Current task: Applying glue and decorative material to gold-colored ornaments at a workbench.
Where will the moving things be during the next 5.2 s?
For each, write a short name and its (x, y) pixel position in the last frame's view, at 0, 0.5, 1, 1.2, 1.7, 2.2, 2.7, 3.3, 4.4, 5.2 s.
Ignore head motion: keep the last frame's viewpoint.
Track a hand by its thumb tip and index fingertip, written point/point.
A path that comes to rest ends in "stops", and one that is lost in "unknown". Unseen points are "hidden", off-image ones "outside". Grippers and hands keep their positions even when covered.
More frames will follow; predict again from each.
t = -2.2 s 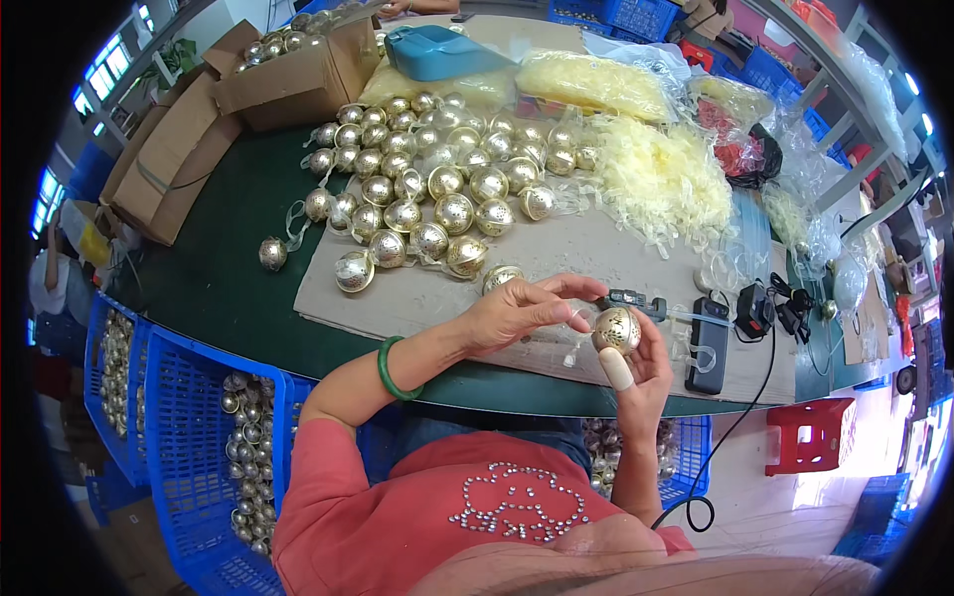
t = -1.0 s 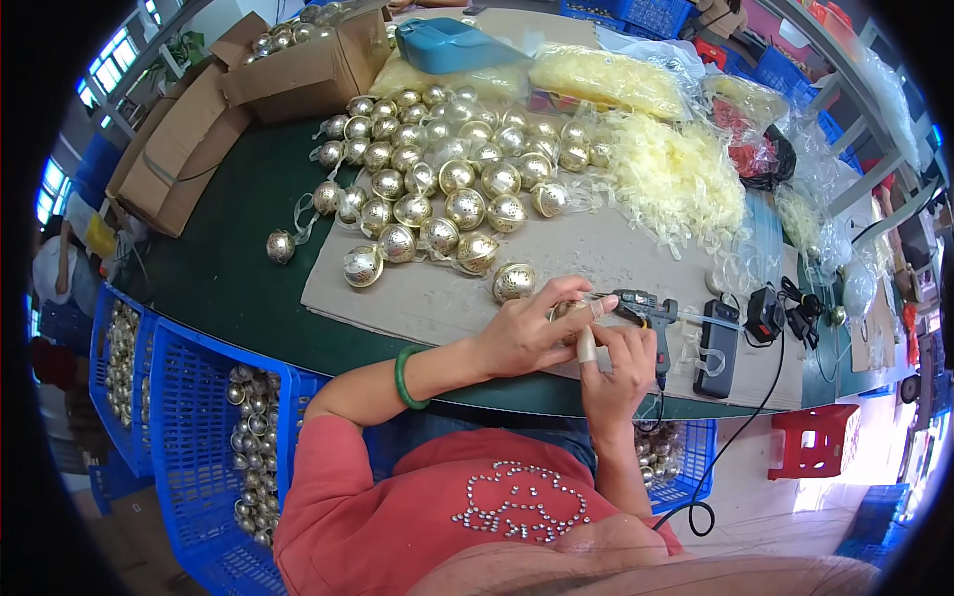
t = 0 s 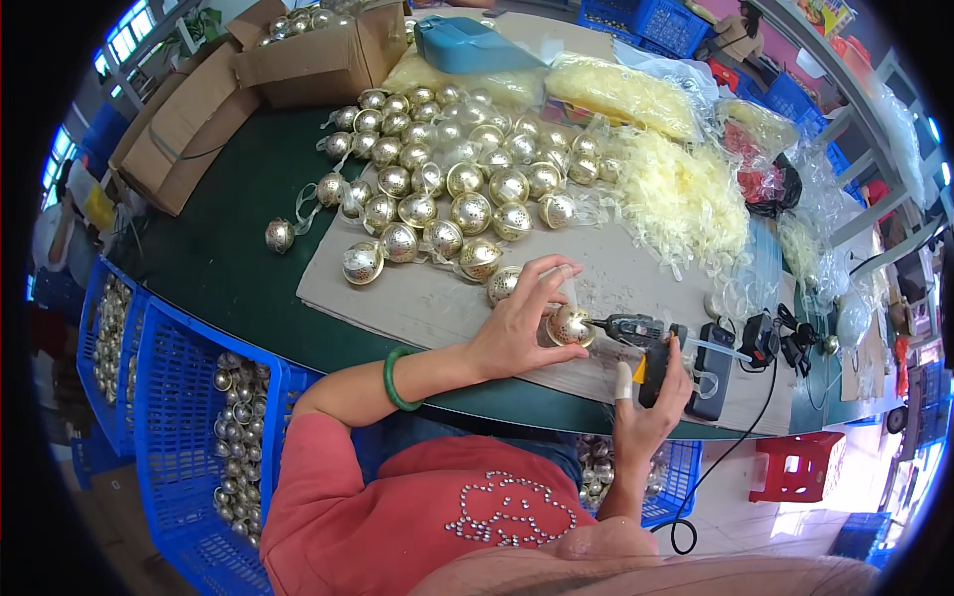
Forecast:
gold ball ornament: (569, 326) (566, 324) (569, 333) (561, 335) (567, 336) (568, 348) (575, 382) (574, 389) (581, 382) hidden
gold ball ornament: (507, 286) (507, 286) (507, 286) (507, 286) (507, 286) (507, 286) (507, 286) (507, 286) (507, 286) (574, 333)
sheer cream ribbon bow: hidden hidden hidden hidden hidden (677, 270) (632, 312) (613, 342) (593, 378) hidden
left hand: (585, 355)/(579, 267) (581, 352)/(580, 270) (579, 364)/(588, 288) (574, 365)/(583, 289) (577, 367)/(585, 291) (576, 379)/(597, 302) (570, 408)/(612, 318) (568, 415)/(608, 317) (570, 416)/(602, 363) (570, 371)/(572, 324)
right hand: (628, 368)/(676, 340) (628, 369)/(672, 339) (653, 360)/(689, 326) (723, 513)/(687, 443) (723, 340)/(712, 311) (681, 279)/(684, 272) (658, 343)/(646, 323) (628, 350)/(625, 333) (573, 399)/(625, 348) (580, 343)/(597, 302)

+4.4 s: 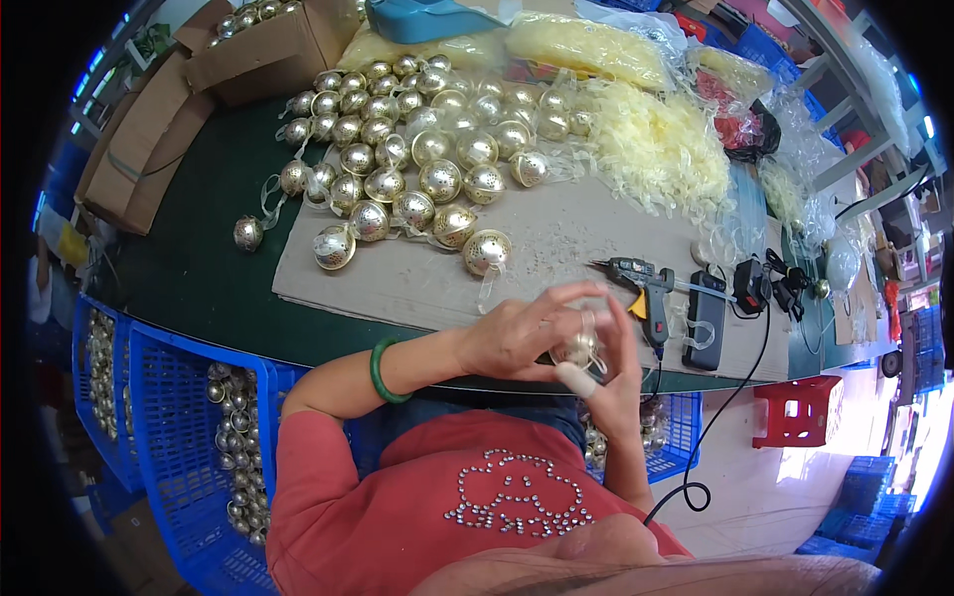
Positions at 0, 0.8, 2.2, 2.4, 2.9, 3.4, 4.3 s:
hot glue gun: (644, 280) (644, 280) (648, 282) (634, 279) (638, 262) (621, 272) (621, 272)
gold ball ornament: (486, 252) (563, 295) (555, 287) (554, 289) (557, 298) (549, 296) (559, 327)
left hand: (567, 381)/(595, 324) (563, 334)/(560, 285) (568, 315)/(570, 215) (567, 318)/(568, 217) (569, 323)/(577, 232) (564, 323)/(581, 237) (562, 354)/(594, 252)
right hand: (569, 362)/(617, 305) (570, 304)/(583, 260) (639, 309)/(682, 287) (630, 313)/(673, 285) (643, 286)/(671, 262) (598, 198)/(592, 178) (612, 286)/(631, 235)

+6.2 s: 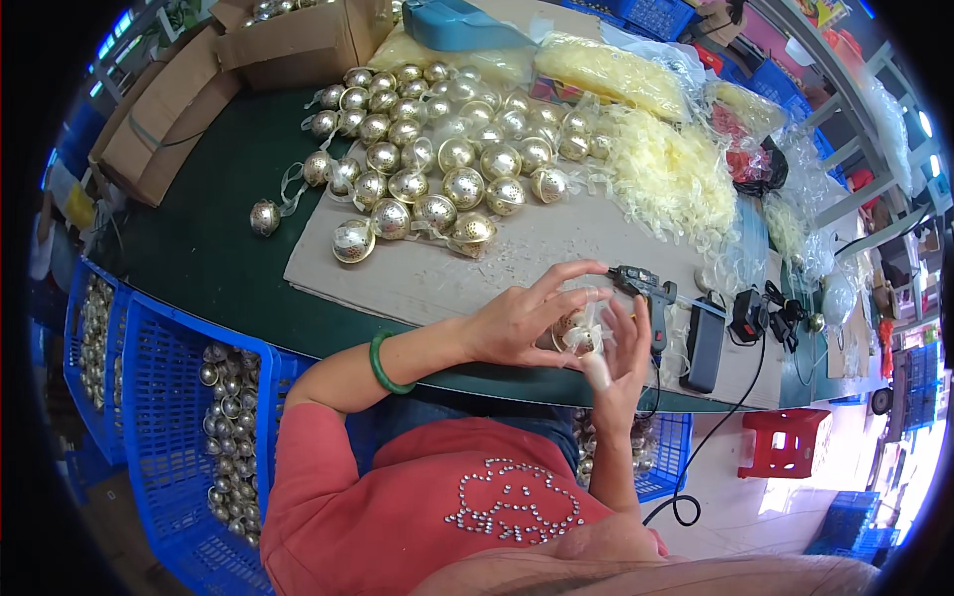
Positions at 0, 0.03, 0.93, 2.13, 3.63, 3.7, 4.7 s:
gold ball ornament: (473, 232) (473, 232) (567, 291) (614, 303) (564, 317) (560, 319) (561, 328)
left hand: (573, 361)/(605, 295) (573, 367)/(603, 304) (548, 305)/(567, 250) (559, 296)/(590, 270) (575, 344)/(603, 268) (575, 346)/(605, 273) (562, 358)/(600, 257)
right hand: (582, 346)/(637, 300) (579, 354)/(636, 302) (566, 328)/(579, 271) (598, 329)/(635, 286) (643, 276)/(660, 257) (630, 250)/(640, 232) (608, 302)/(611, 285)

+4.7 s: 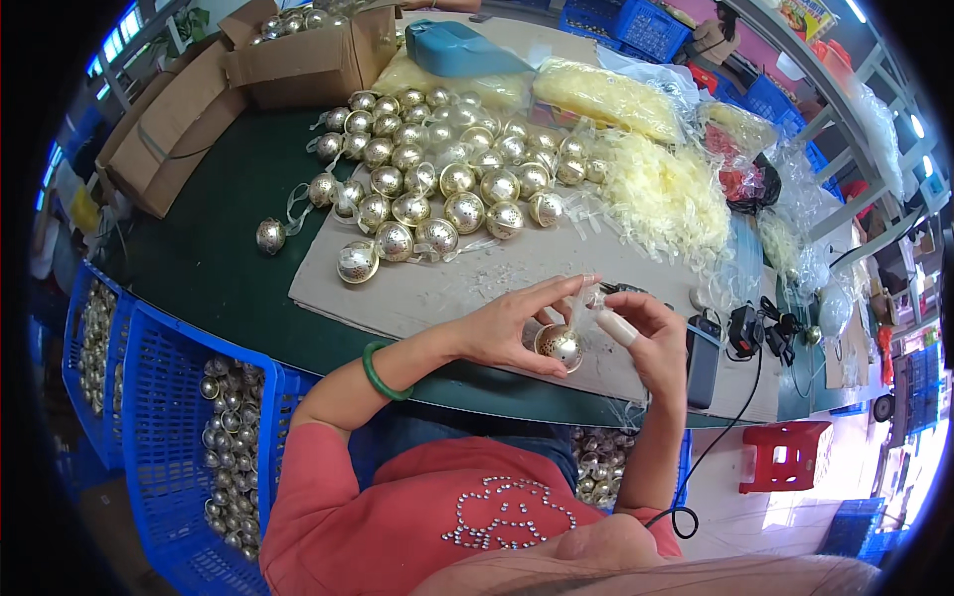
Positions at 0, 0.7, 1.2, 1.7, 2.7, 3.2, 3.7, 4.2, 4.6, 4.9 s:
hot glue gun: (629, 295) (629, 295) (629, 295) (629, 295) (629, 295) (629, 295) (629, 295) (629, 295) (629, 295) (642, 312)
gold ball ornament: (504, 219) (504, 219) (504, 219) (504, 219) (565, 303) (593, 312) (569, 318) stops
sheer cream ribbon bow: (595, 302) (621, 315) (576, 348) (568, 344) hidden hidden hidden hidden hidden hidden
left hand: (559, 376)/(595, 278) (561, 378)/(600, 295) (569, 382)/(606, 299) (566, 375)/(606, 301) (541, 319)/(563, 258) (554, 326)/(561, 327) (565, 349)/(599, 277) (563, 341)/(602, 312) (567, 344)/(599, 294) (568, 349)/(593, 273)
right hand: (603, 322)/(606, 305) (633, 333)/(633, 322) (586, 362)/(592, 349) (584, 357)/(610, 321) (568, 335)/(590, 275) (586, 338)/(604, 290) (617, 343)/(637, 330) (578, 329)/(585, 327) (582, 348)/(590, 338) (621, 335)/(664, 317)

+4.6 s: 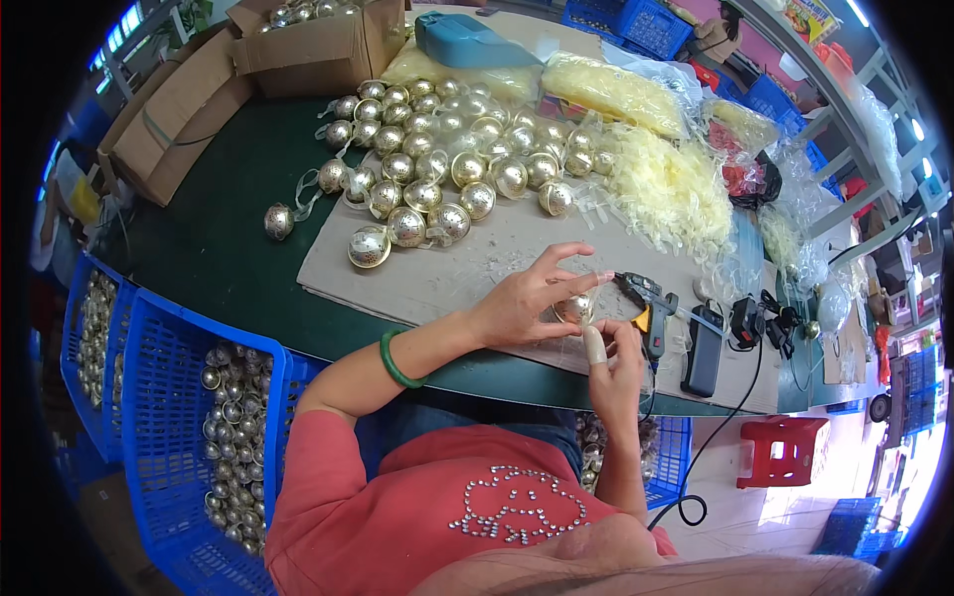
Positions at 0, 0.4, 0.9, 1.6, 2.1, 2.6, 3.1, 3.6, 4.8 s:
gold ball ornament: (555, 198) (555, 198) (555, 198) (555, 198) (555, 198) (555, 198) (555, 198) (555, 198) (536, 189)
sheer cream ribbon bow: hidden hidden hidden hidden hidden (611, 233) (610, 274) (587, 323) hidden
left hand: (576, 330)/(610, 280) (578, 334)/(604, 260) (578, 329)/(594, 246) (577, 330)/(601, 261) (578, 333)/(606, 270) (573, 322)/(589, 237) (572, 347)/(603, 267) (579, 350)/(613, 279) (554, 213)/(581, 174)
right hand: (591, 334)/(598, 325) (627, 324)/(668, 306) (621, 347)/(660, 314) (622, 351)/(657, 317) (647, 303)/(669, 282) (634, 254)/(621, 238) (632, 279)/(624, 262) (617, 345)/(623, 335) (639, 438)/(689, 404)

